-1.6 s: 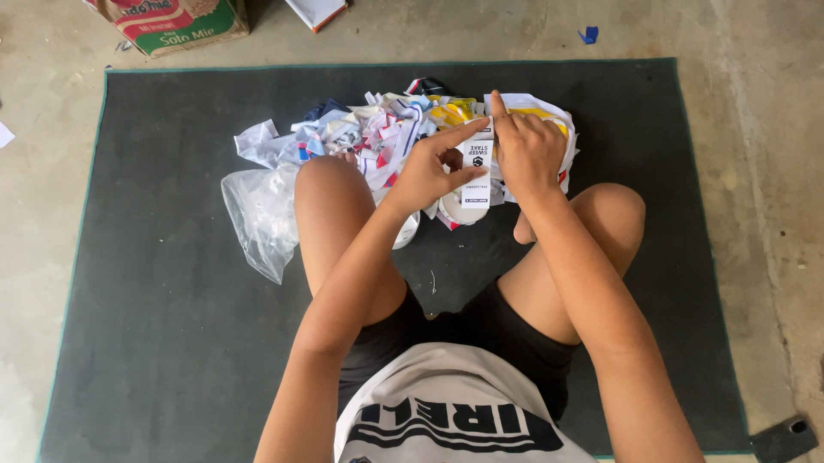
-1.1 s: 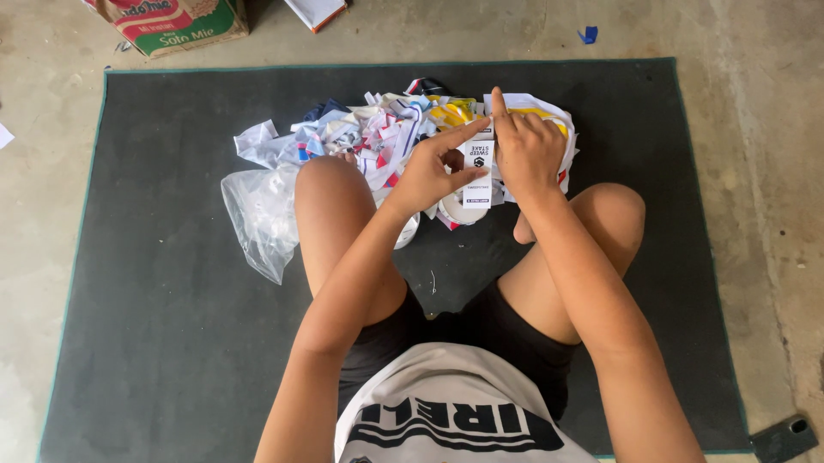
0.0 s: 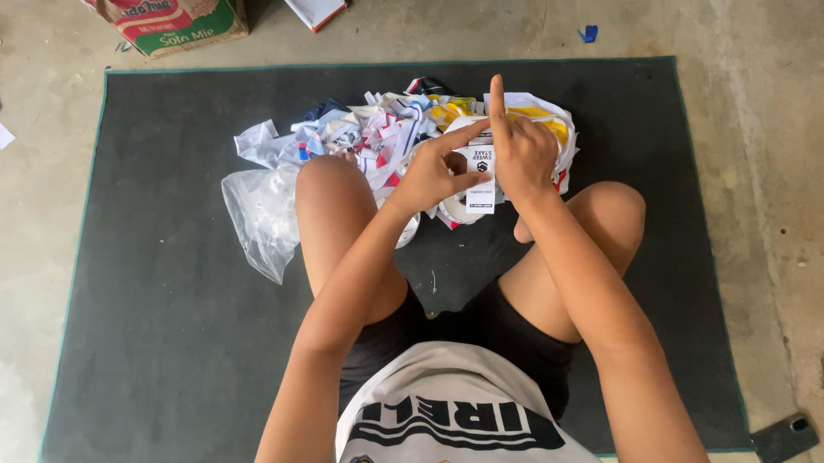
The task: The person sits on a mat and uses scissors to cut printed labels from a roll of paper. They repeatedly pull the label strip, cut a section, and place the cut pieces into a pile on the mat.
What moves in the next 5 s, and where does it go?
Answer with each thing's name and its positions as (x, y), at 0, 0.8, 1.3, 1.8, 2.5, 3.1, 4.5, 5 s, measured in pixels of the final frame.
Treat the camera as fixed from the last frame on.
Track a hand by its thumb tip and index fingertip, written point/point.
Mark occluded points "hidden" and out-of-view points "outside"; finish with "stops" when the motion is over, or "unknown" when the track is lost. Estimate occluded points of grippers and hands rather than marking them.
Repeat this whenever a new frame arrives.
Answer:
long white printed label strip: (480, 170) (480, 172) (480, 172) (479, 173) (478, 172) (477, 172) (475, 156) (484, 124)
left hand: (487, 179)/(492, 122) (487, 182)/(489, 118) (488, 183)/(487, 120) (487, 183)/(488, 121) (486, 183)/(487, 121) (484, 183)/(486, 121) (483, 174)/(479, 107) (485, 179)/(478, 98)
right hand: (510, 116)/(496, 83) (505, 116)/(493, 85) (504, 116)/(489, 87) (503, 118)/(487, 89) (501, 117)/(487, 89) (503, 116)/(483, 92) (507, 116)/(506, 100) (486, 127)/(487, 130)

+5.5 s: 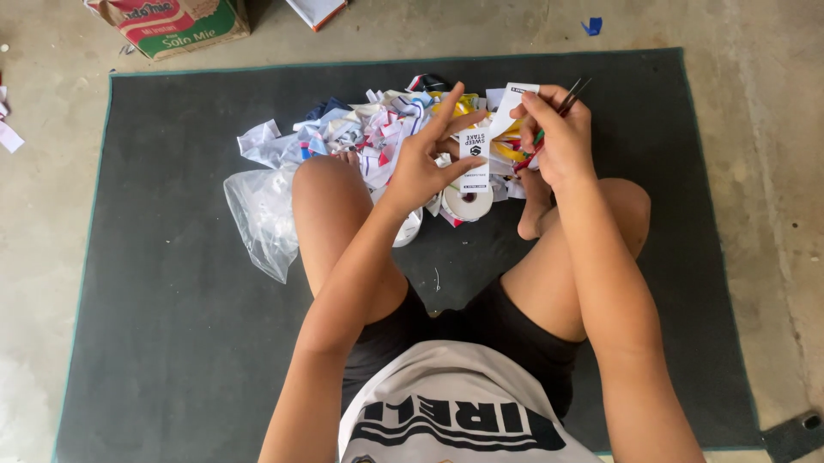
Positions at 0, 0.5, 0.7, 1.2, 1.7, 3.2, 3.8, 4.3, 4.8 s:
small thread snips: (566, 103) (570, 106) (615, 103) (653, 128) (603, 110) (473, 235) (465, 186) (461, 162) (439, 141)
long white printed label strip: (511, 108) (512, 103) (539, 92) (627, 80) (579, 80) (450, 235) (455, 208) (446, 192) (444, 188)
stack of cut white labels: (474, 157) (453, 137) (438, 133) (425, 162) hidden hidden hidden hidden hidden
left hand: (481, 162)/(457, 88) (466, 140)/(467, 133) (452, 135)/(449, 130) (428, 166)/(433, 158) (399, 193)/(405, 192) (446, 194)/(433, 189) (420, 177)/(420, 170) (421, 165)/(418, 157) (427, 166)/(425, 158)
right hand: (527, 96)/(527, 100) (533, 92)/(536, 91) (577, 81)/(577, 78) (647, 83)/(644, 86) (579, 88)/(585, 100) (486, 240)/(480, 237) (436, 149)/(440, 147) (437, 139)/(443, 141) (420, 142)/(424, 135)

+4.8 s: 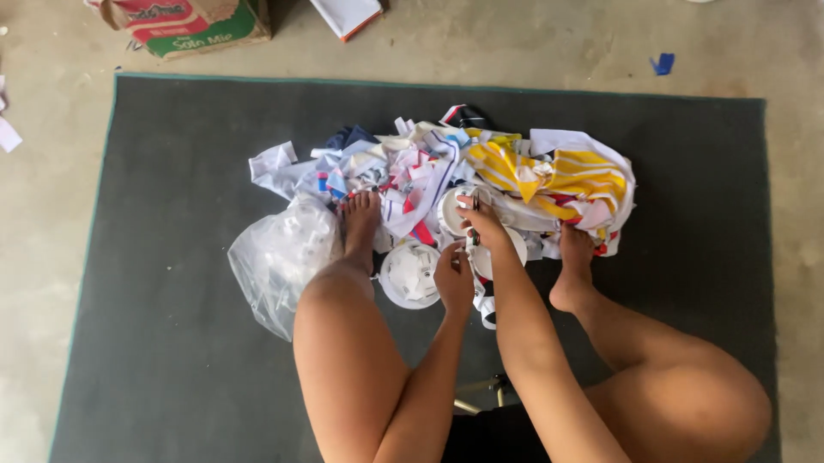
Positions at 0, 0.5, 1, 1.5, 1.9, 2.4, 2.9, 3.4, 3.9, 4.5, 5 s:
small thread snips: (475, 210) (498, 228) (510, 210) (482, 206) (493, 212) (505, 204) (550, 196) (579, 186) (616, 175) (779, 153) (681, 164)
long white printed label strip: (474, 273) (467, 281) (472, 253) (477, 247) (475, 228) (480, 211) (518, 195) (526, 200) (561, 194) (641, 217) (515, 243)
left hand: (461, 255)/(460, 244) (455, 225)/(447, 213) (460, 216)/(456, 207) (463, 210)/(457, 198) (482, 192)/(455, 178) (483, 187)/(458, 164) (542, 178)/(540, 139) (534, 184)/(539, 152) (572, 217)/(553, 155) (575, 319)/(601, 254) (534, 213)/(544, 191)
right hand: (455, 208)/(460, 197) (480, 195)/(480, 199) (491, 201)/(494, 198) (465, 201)/(469, 204) (483, 175)/(475, 181) (490, 167)/(479, 170) (526, 171)/(524, 164) (529, 196)/(542, 162) (567, 174)/(588, 144) (756, 121)/(779, 110) (645, 173)/(660, 147)

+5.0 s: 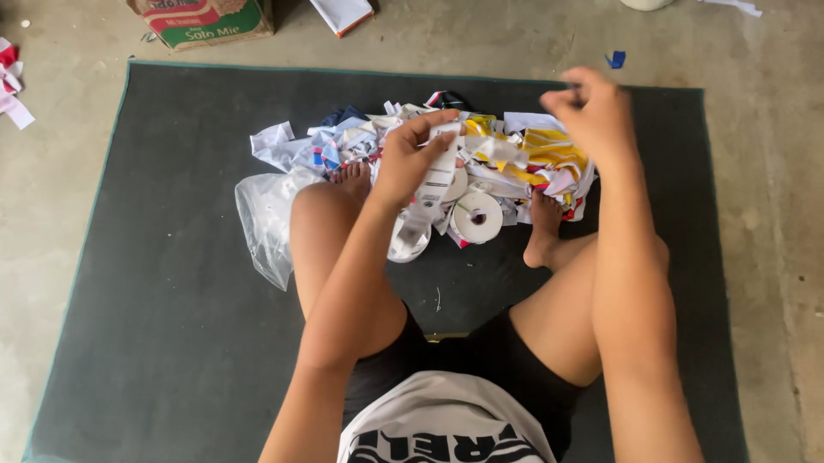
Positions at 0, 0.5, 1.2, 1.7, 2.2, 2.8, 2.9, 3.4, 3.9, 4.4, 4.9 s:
small thread snips: (575, 90) (572, 102) (568, 119) (566, 115) (568, 129) (527, 140) (530, 140) (526, 148) stops
long white printed label strip: (440, 165) (484, 137) (521, 169) (516, 167) (484, 158) (477, 154) (477, 155) (494, 164) stops
left hand: (451, 134)/(457, 115) (474, 118)/(468, 91) (511, 191)/(523, 128) (511, 199)/(530, 164) (490, 161)/(497, 105) (479, 157)/(480, 105) (480, 158)/(481, 107) (500, 171)/(509, 108) (509, 186)/(520, 115) (508, 187)/(522, 122) (503, 182)/(506, 119)
right hand: (548, 101)/(559, 79) (486, 158)/(504, 161) (539, 102)/(547, 121) (534, 96)/(544, 114) (554, 123)/(540, 129) (515, 145)/(525, 145) (516, 146)/(530, 141) (521, 133)/(530, 132) (532, 139)/(528, 150) (542, 136)/(535, 158) (520, 139)/(521, 148)

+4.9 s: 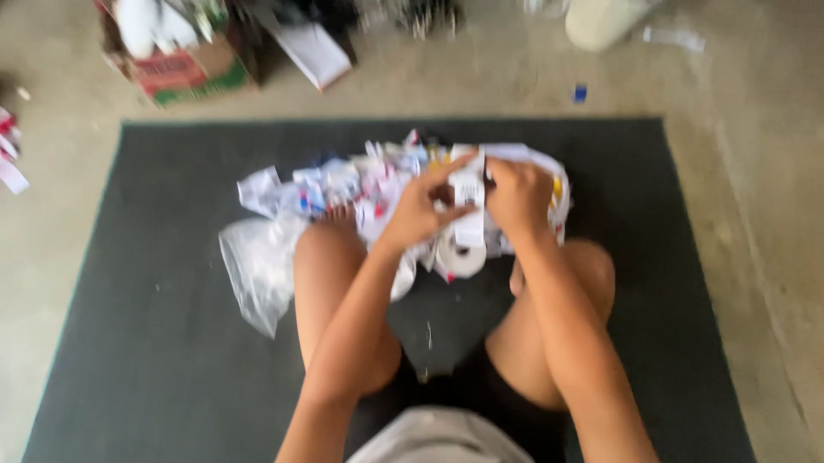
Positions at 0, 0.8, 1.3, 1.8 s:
right hand: (488, 168)/(489, 176) (503, 164)/(498, 171) (501, 169)/(496, 177) (506, 175)/(500, 181)

